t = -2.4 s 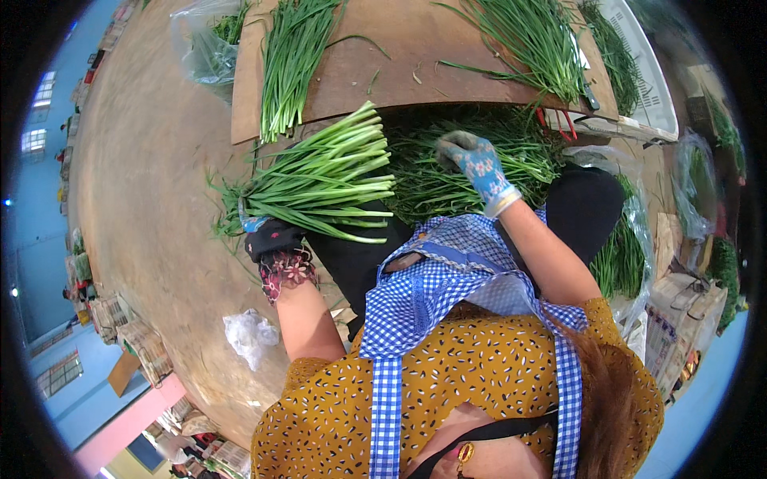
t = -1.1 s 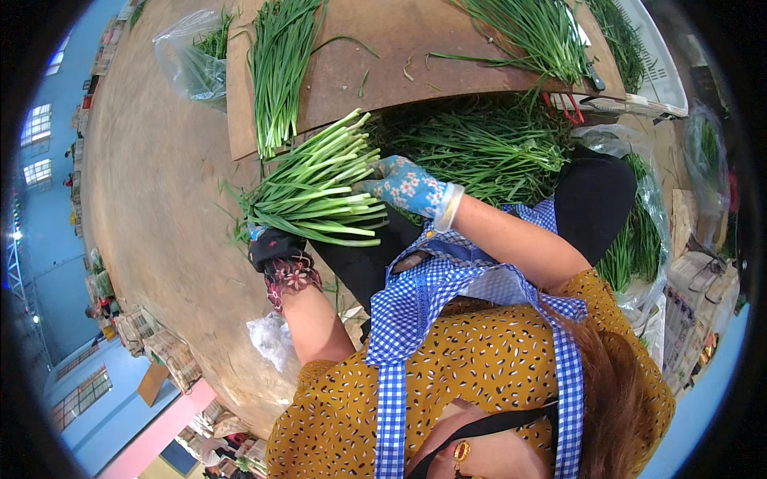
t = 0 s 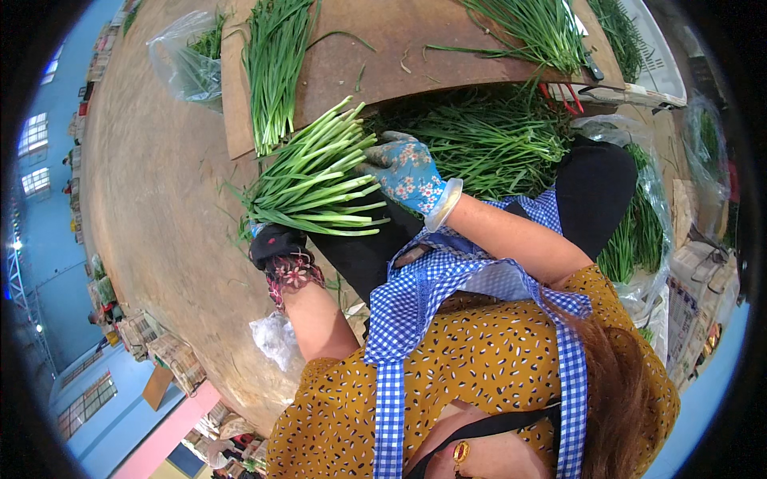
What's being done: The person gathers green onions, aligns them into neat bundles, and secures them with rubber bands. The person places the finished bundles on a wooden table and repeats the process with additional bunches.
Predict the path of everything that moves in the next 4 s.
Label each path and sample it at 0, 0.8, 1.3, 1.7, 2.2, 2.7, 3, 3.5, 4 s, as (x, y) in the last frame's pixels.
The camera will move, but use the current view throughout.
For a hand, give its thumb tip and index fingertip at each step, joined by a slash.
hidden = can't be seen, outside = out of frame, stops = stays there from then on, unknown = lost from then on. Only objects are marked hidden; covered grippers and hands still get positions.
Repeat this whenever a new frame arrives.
bunch of green onions: (307, 182) (308, 190) (308, 191) (316, 194) (314, 197) (304, 191) (289, 190) (299, 33) (350, 88)
left hand: (300, 200)/(284, 186) (296, 203)/(285, 190) (285, 193)/(285, 182) (247, 209)/(255, 191) (236, 213)/(242, 201) (225, 200)/(232, 185) (207, 212)/(215, 206) (317, 71)/(334, 47) (304, 27)/(324, 19)
right hand: (360, 166)/(361, 151) (346, 177)/(334, 152) (355, 186)/(346, 175) (472, 137)/(462, 115) (459, 138)/(456, 138) (399, 163)/(405, 158) (503, 167)/(508, 157) (348, 101)/(345, 47) (408, 117)/(383, 102)

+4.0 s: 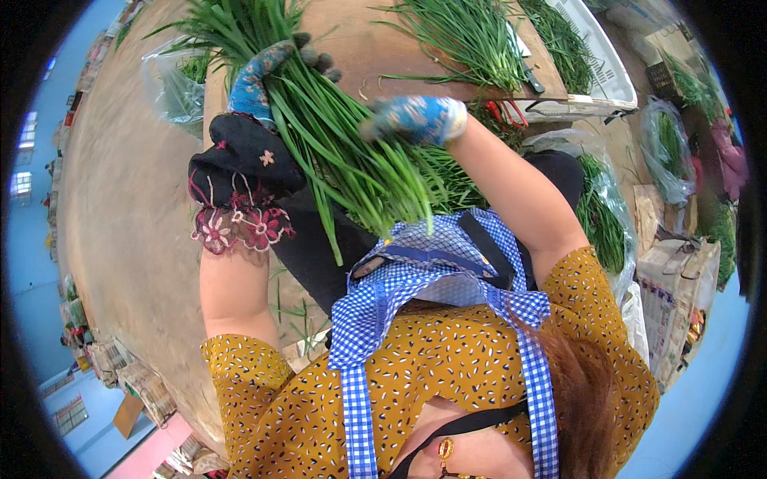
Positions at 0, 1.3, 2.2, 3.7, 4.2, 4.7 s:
bunch of green onions: (314, 114) (273, 91) (342, 73) (259, 51) (343, 72) (339, 77)
left hand: (277, 54)/(295, 47) (211, 52)/(229, 45) (321, 51)/(329, 33) (265, 111)/(282, 94) (364, 138)/(377, 137) (363, 128)/(385, 126)
right hand: (367, 140)/(344, 127) (353, 117)/(357, 101) (400, 123)/(393, 106) (481, 36)/(467, 29) (373, 141)/(377, 128) (382, 183)/(382, 174)

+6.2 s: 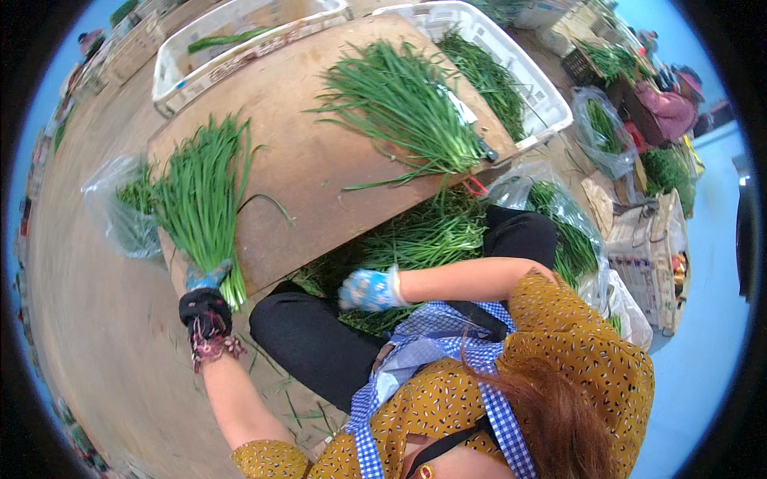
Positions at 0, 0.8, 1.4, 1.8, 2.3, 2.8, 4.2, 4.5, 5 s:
bunch of green onions: (206, 206) (211, 225) stops
bunch of green onions: (401, 108) (392, 130) (361, 190) (416, 122) (348, 84) (281, 190) (284, 259) (272, 252) (320, 201)
left hand: (227, 260)/(199, 234) (361, 176)/(351, 178) (340, 176)/(363, 186) (424, 175)/(410, 153) (386, 115)/(355, 90) (253, 168)/(268, 148) (196, 246)/(199, 246) (189, 246)/(192, 237) (259, 163)/(270, 149)
right hand: (354, 304)/(341, 304) (405, 212)/(400, 166) (354, 199)/(355, 182) (410, 206)/(405, 167) (371, 142)/(368, 86) (402, 228)/(397, 216) (435, 219)/(429, 212) (526, 183)/(517, 179) (408, 219)/(407, 205)

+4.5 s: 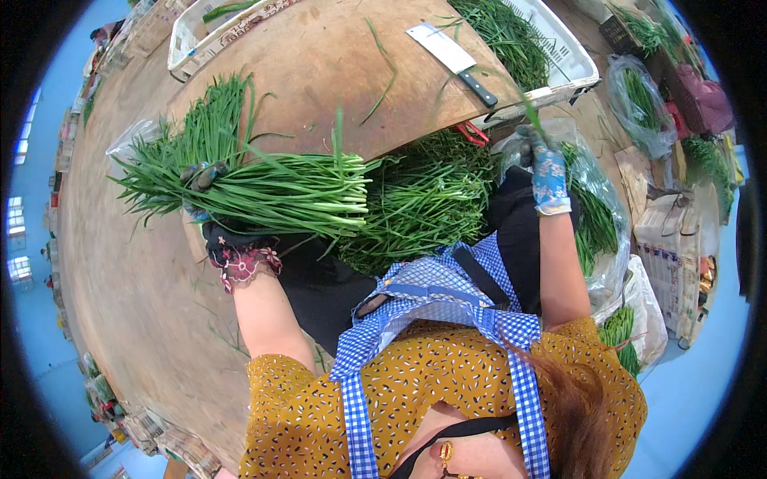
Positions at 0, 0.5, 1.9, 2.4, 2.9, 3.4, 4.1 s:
bunch of green onions: (258, 189) (302, 141) (317, 135) stops
left hand: (182, 187)/(183, 179) (243, 112)/(250, 98) (351, 181)/(358, 175) (347, 185)/(353, 179) (367, 173)/(367, 167) (343, 193)/(348, 186) (349, 191)/(354, 184)
right hand: (529, 131)/(520, 125) (386, 159)/(388, 145) (405, 143)/(411, 146) (399, 148)/(401, 143) (384, 165)/(394, 144) (481, 115)/(474, 113) (395, 180)/(401, 170)

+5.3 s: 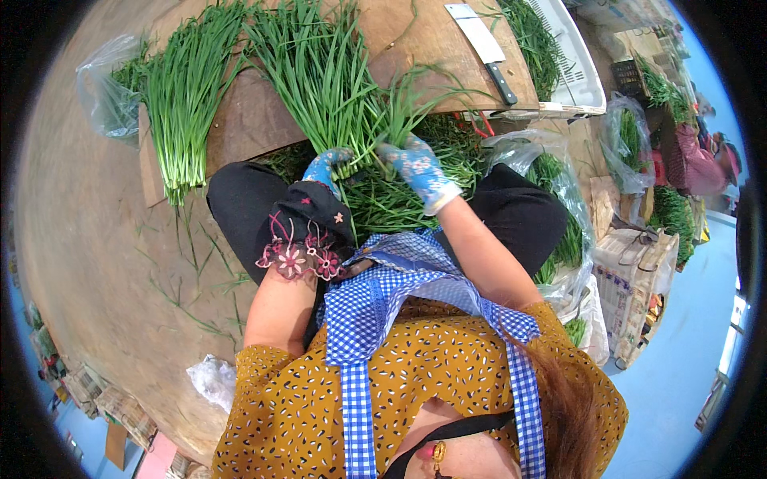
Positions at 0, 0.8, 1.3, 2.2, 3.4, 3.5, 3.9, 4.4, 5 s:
left hand: (340, 154)/(348, 149) (335, 159)/(343, 155) (342, 158)/(348, 151) (337, 156)/(345, 154) (334, 158)/(340, 152) (335, 159)/(339, 150) (316, 148)/(326, 146) (335, 146)/(340, 136) (359, 136)/(342, 129)
right hand: (377, 145)/(377, 142) (392, 152)/(392, 141) (376, 151)/(389, 138) (470, 102)/(469, 90) (452, 213)/(454, 210) (493, 207)/(499, 199) (452, 181)/(452, 159) (386, 130)/(389, 109) (379, 155)/(370, 145)

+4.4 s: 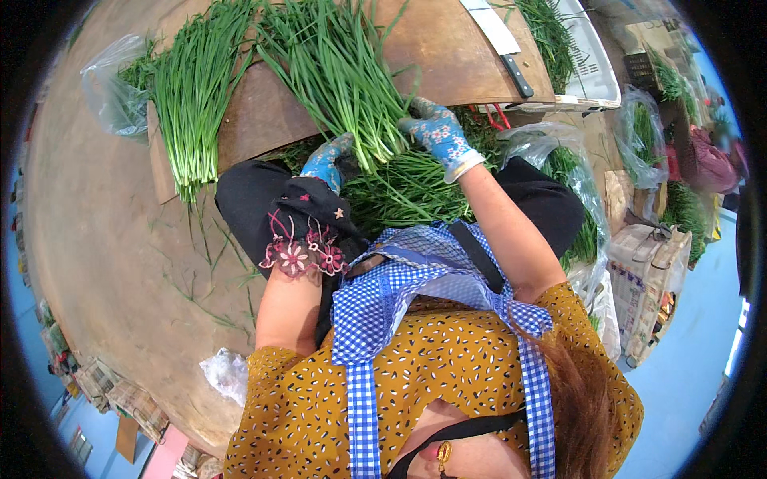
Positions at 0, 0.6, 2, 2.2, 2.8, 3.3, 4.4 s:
bunch of green onions: (338, 81) (334, 80) (347, 87) (346, 14) outside (208, 111) (224, 153)
left hand: (344, 140)/(349, 129) (369, 129)/(351, 122) (353, 117)/(353, 112) (365, 78)/(352, 51) (300, 15)/outside (152, 83)/(168, 66) (156, 145)/(167, 136)
right hand: (395, 123)/(399, 101) (388, 148)/(379, 138) (356, 143)/(378, 105) (358, 97)/(391, 15) (335, 60)/(325, 42) (392, 142)/(389, 131) (348, 111)/(335, 88)

